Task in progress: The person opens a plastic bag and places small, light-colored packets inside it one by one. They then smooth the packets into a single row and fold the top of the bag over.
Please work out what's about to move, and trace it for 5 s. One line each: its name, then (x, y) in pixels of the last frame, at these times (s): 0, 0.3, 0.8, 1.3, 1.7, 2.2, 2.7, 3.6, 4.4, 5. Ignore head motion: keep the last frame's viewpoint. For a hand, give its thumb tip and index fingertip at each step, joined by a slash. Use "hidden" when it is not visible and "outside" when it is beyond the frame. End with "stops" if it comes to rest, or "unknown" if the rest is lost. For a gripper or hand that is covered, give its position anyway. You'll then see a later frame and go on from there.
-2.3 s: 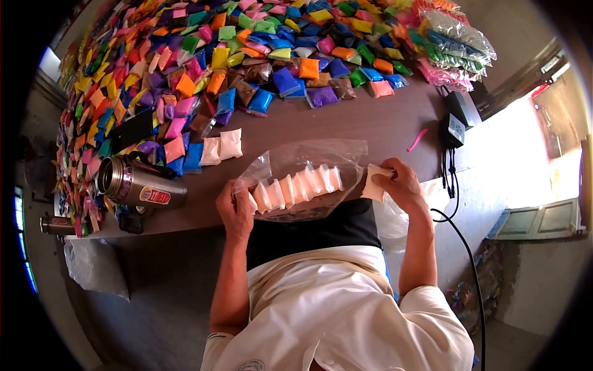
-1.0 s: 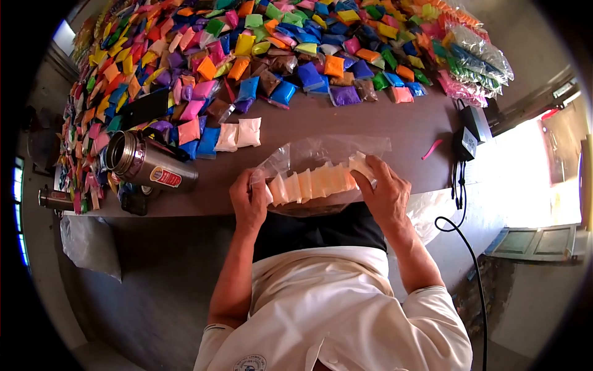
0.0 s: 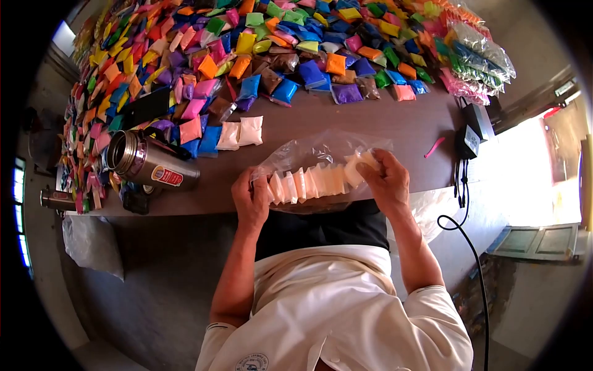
pale peach packet: (359, 168) (349, 171) (345, 175) (346, 175) (347, 173) (349, 173) (350, 172) hidden hidden hidden
right hand: (359, 165)/(370, 153) (348, 173)/(360, 155) (351, 185)/(352, 166) (357, 185)/(354, 166) (364, 175)/(364, 172) (388, 137)/(379, 132) (366, 182)/(367, 173) (337, 187)/(339, 179) (349, 127)/(347, 119) (255, 141)/(252, 124)

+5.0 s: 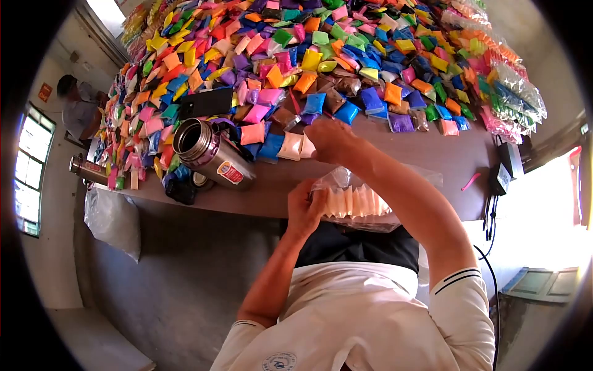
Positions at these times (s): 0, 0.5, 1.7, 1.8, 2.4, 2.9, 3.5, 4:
pale peach packet: (309, 146) hidden (346, 135) (375, 145) (429, 192) (420, 196) (416, 199) (417, 201)
pale peach packet: (291, 147) (291, 147) (332, 148) (361, 155) (416, 194) (410, 197) stops
right hand: (315, 155)/(314, 138) (314, 145)/(316, 140) (345, 140)/(342, 141) (380, 150)/(371, 148) (428, 203)/(428, 185) (419, 201)/(426, 187) (418, 199)/(426, 191) (433, 193)/(434, 191)

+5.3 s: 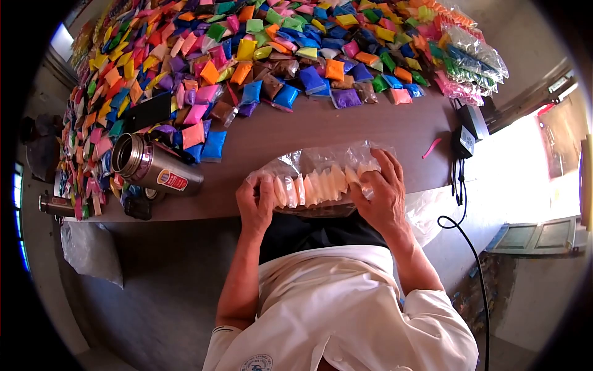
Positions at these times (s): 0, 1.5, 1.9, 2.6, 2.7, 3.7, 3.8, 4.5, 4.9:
clear plastic bag of pale packets: (320, 181) (322, 179) (327, 180) (326, 176) (326, 176) (333, 174) (332, 174) (330, 177) (336, 173)
right hand: (358, 183)/(365, 179) (391, 150)/(391, 141) (392, 167)/(387, 150) (394, 131)/(385, 136) (394, 131)/(384, 135) (353, 191)/(352, 156) (353, 192)/(348, 154) (354, 190)/(346, 160) (396, 176)/(394, 152)

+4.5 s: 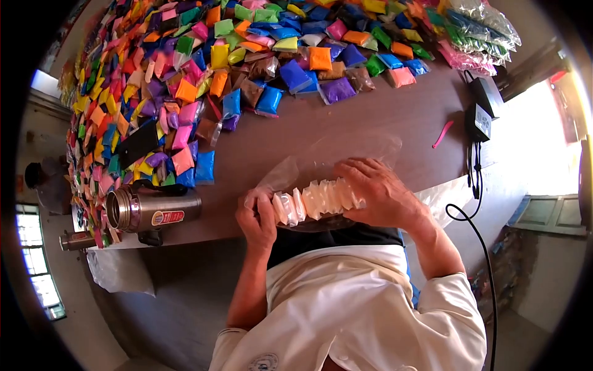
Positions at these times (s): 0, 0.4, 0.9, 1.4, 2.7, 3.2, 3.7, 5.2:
clear plastic bag of pale packets: (324, 191) (328, 188) (328, 191) (330, 192) (331, 191) (328, 191) (325, 192) (315, 171)
left hand: (263, 196)/(267, 194) (262, 197)/(266, 195) (262, 196)/(266, 196) (262, 195)/(266, 196) (263, 194)/(267, 195) (260, 194)/(268, 195) (256, 186)/(266, 195) (248, 164)/(254, 174)
right hand: (352, 203)/(339, 172) (397, 186)/(393, 161) (367, 205)/(363, 168) (369, 202)/(356, 171) (390, 211)/(384, 184) (375, 217)/(362, 194) (377, 195)/(372, 185) (335, 189)/(316, 156)

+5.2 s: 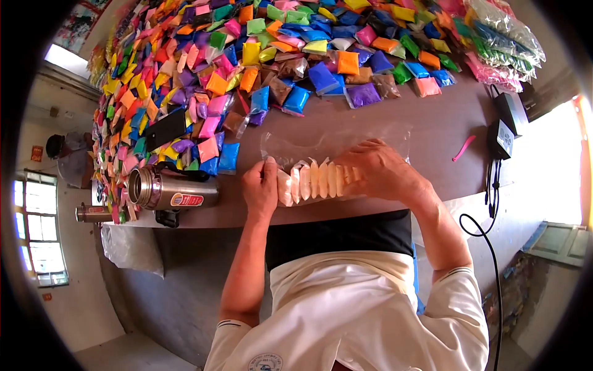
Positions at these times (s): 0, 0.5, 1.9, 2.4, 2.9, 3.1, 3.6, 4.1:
clear plastic bag of pale packets: (334, 172) (334, 173) (341, 168) (340, 170) (340, 171) (340, 173) (347, 172) (345, 174)
left hand: (271, 158)/(276, 169) (271, 160)/(275, 169) (309, 178)/(299, 163) (307, 176)/(303, 172) (308, 178)/(303, 175) stops
right hand: (351, 191)/(336, 157) (311, 193)/(300, 167) (315, 185)/(309, 179) (357, 172)/(345, 147) (336, 177)/(333, 161) (335, 185)/(329, 171) (394, 156)/(390, 136) (376, 176)/(379, 157)

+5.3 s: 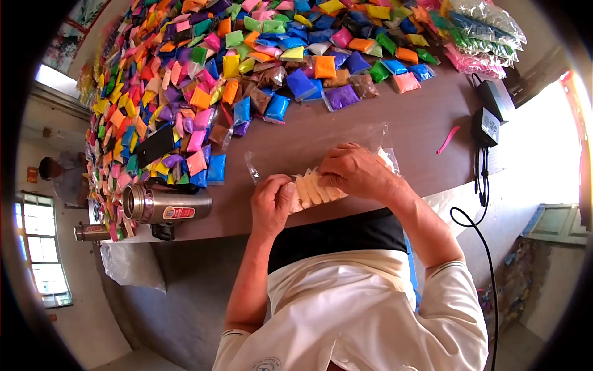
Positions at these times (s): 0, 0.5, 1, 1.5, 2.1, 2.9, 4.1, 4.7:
left hand: (293, 183)/(289, 183) (293, 182)/(289, 183) (295, 184)/(289, 182) (294, 184)/(289, 185) (294, 184)/(289, 184) (294, 184)/(291, 183) (303, 176)/(297, 173) (309, 172)/(304, 174)
right hand: (325, 180)/(325, 172) (316, 185)/(309, 173) (310, 186)/(306, 178) (361, 167)/(363, 154) (351, 177)/(350, 159) (322, 176)/(321, 165) (319, 175)/(322, 173) (339, 138)/(333, 141)

